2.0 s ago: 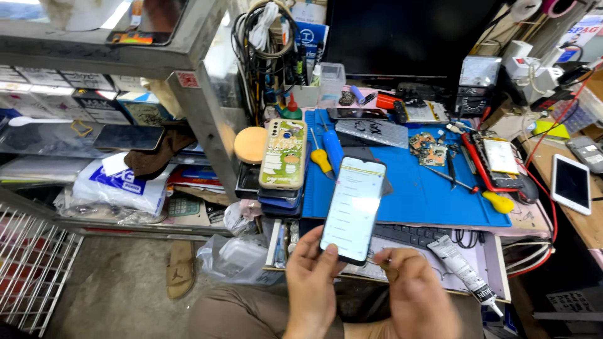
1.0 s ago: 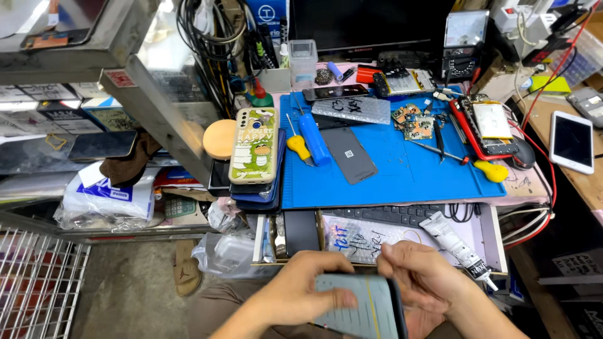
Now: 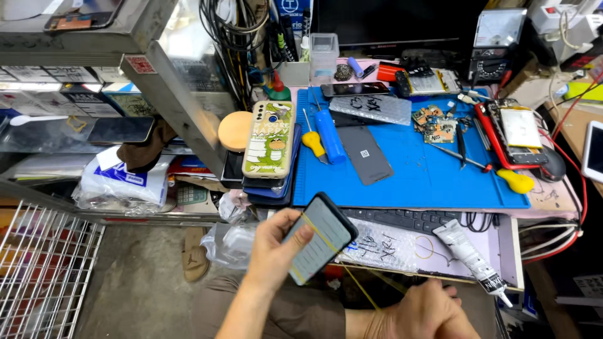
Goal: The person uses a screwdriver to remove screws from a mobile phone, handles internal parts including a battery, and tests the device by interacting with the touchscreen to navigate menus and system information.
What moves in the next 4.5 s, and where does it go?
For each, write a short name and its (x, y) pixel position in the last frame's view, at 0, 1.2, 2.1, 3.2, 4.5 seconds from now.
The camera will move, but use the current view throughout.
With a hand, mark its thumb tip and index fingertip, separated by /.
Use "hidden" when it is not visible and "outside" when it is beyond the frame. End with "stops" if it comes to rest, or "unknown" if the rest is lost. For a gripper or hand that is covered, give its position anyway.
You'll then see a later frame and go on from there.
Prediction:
black smartphone with exposed battery: (317, 238) (383, 282) (374, 269) (379, 279) (382, 281)
yellow rubber band: (366, 282) (375, 278) (405, 276) (389, 307) (391, 319)
left hand: (311, 225)/(312, 220) (364, 282)/(360, 263) (314, 272)/(291, 223) (352, 267)/(350, 276) (353, 265)/(350, 289)
right hand: (397, 274)/(387, 250) (397, 301)/(387, 268) (427, 264)/(412, 253) (387, 260)/(365, 252) (391, 282)/(362, 257)

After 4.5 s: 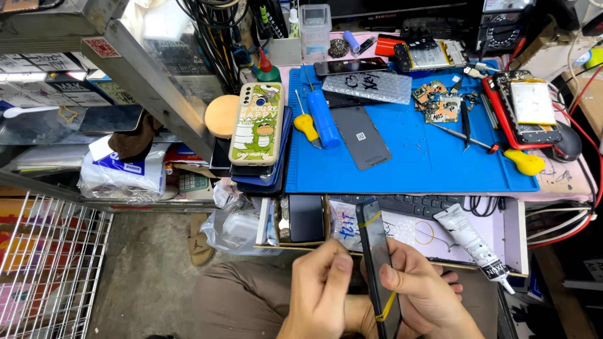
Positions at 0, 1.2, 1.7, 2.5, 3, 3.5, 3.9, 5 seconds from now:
black smartphone with exposed battery: (378, 268) (357, 272) (358, 273) (374, 246) (381, 235) (384, 235) (385, 236) (395, 237)
yellow rubber band: (386, 308) (359, 305) (364, 306) (374, 275) (382, 267) (382, 265) (384, 266) (389, 270)
left hand: (344, 254)/(343, 278) (326, 246)/(340, 229) (327, 253)/(336, 224) (330, 223)/(333, 205) (381, 314)/(376, 288) (373, 308)/(361, 298) (370, 305)/(352, 295) (390, 329)/(387, 300)
right hand: (387, 270)/(359, 243) (382, 275)/(376, 271) (387, 263)/(369, 274) (414, 245)/(368, 222) (422, 227)/(367, 219) (426, 222)/(366, 216) (428, 223)/(368, 216) (439, 230)/(379, 217)

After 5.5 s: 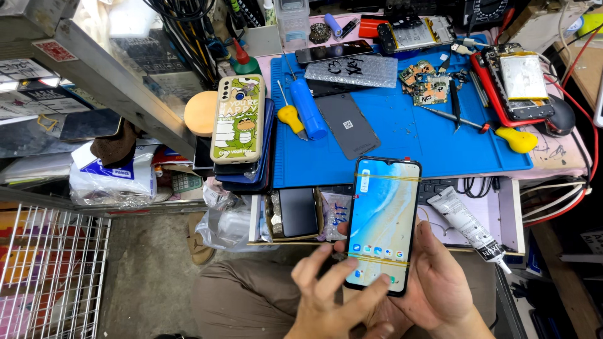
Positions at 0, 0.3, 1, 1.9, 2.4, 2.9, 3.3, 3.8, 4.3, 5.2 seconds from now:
black smartphone with exposed battery: (383, 226) (388, 226) (377, 228) (389, 234) (385, 246) (384, 251) (380, 251) (383, 247) (404, 185) (404, 168)
yellow rubber band: (379, 260) (383, 262) (377, 250) (388, 267) (388, 281) (393, 288) (390, 286) (391, 279) hidden hidden
left hand: (393, 321)/(385, 285) (366, 312)/(359, 278) (380, 301)/(368, 290) (347, 271)/(330, 228) (358, 272)/(354, 238) (371, 286)/(364, 235) (370, 270)/(357, 219) (346, 271)/(335, 229) (326, 251)/(317, 217) (394, 187)/(381, 140)
right hand: (428, 221)/(371, 209) (437, 227)/(377, 213) (414, 214)/(361, 213) (429, 230)/(372, 214) (429, 239)/(379, 228) (426, 245)/(372, 242) (424, 243)/(374, 237) (419, 234)/(363, 229) (409, 214)/(413, 143) (488, 157)/(488, 142)

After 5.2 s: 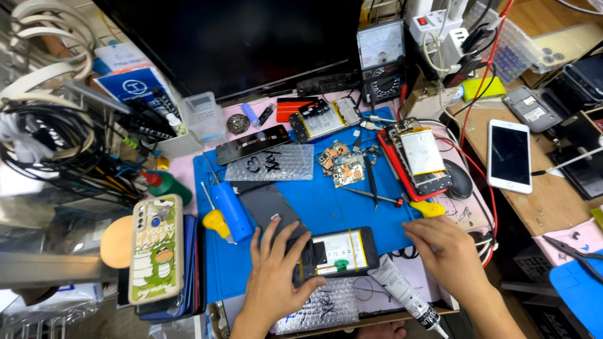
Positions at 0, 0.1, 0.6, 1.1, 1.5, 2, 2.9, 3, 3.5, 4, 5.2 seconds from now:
thin precision screwdriver with red cap: (371, 195) (371, 195) (397, 200) (372, 227) (381, 232) (393, 243) (405, 254) (405, 255) (389, 235) (376, 230) (375, 230)
left hand: (326, 283)/(307, 235) (325, 281)/(306, 233) (326, 282)/(307, 235) (312, 273)/(302, 237) (330, 244)/(332, 222) (353, 246)/(351, 240) (351, 255)/(357, 251) (352, 255)/(357, 252) (376, 244)/(376, 235) (337, 238)/(341, 221) (339, 285)/(333, 237)
right hand: (408, 237)/(406, 223) (405, 221)/(402, 208) (405, 208)/(404, 198) (384, 235)/(379, 225) (396, 238)/(391, 230) (412, 253)/(406, 239) (424, 264)/(419, 253) (423, 263)/(416, 253) (395, 245)/(397, 233) (388, 231)/(392, 224) (377, 227)/(368, 216)

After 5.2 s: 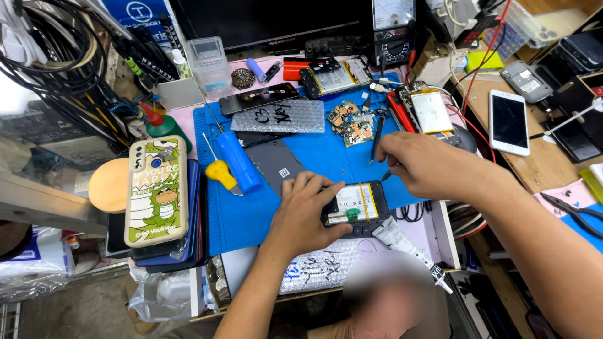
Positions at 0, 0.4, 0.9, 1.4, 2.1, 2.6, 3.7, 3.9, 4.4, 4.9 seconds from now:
black smartphone with exposed battery: (348, 204) (349, 205) (344, 204) (341, 204) (345, 205) (343, 206) (342, 207) (330, 204) (342, 208) (343, 206)
thin precision screwdriver with red cap: (388, 174) (389, 171) (363, 147) (359, 152) (358, 178) (347, 186) (400, 184) (402, 171) (376, 191) (361, 191)
left hand: (348, 235)/(342, 186) (350, 233)/(343, 185) (326, 200)/(322, 175) (317, 193)/(317, 177) (324, 189)/(318, 187) (327, 199)/(325, 193) (338, 217)/(327, 184) (319, 204)/(314, 181) (339, 223)/(337, 194) (333, 211)/(332, 204)
right hand: (391, 169)/(381, 159) (387, 167)/(392, 159) (363, 149)/(366, 144) (359, 154)/(361, 149) (363, 181)/(364, 175) (353, 194)/(354, 178) (408, 190)/(412, 174) (396, 175)/(394, 157) (380, 198)/(382, 182) (362, 201)/(363, 185)

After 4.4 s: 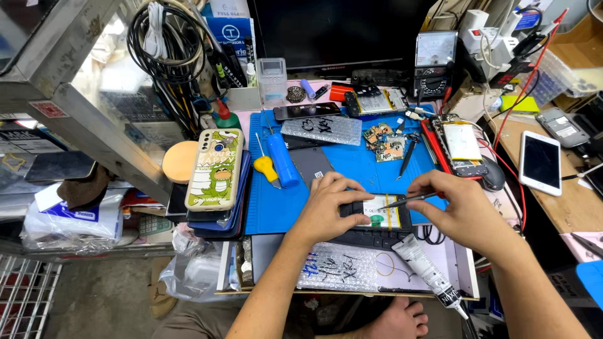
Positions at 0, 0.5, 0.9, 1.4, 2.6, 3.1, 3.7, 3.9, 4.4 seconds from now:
thin precision screwdriver with red cap: (407, 200) (393, 198) (386, 198) (386, 198) (436, 195) (427, 200) (423, 197) stops
left hand: (369, 226)/(370, 199) (364, 215)/(364, 209) (360, 209)/(359, 203) (358, 208)/(358, 202) (368, 234)/(372, 191) stops
right hand: (411, 206)/(413, 192) (394, 206)/(396, 192) (392, 206)/(393, 200) (394, 207)/(395, 199) (435, 201)/(440, 187) (422, 198)/(436, 191) (421, 188)/(415, 167) (420, 192)/(419, 174) (423, 189)/(420, 179)

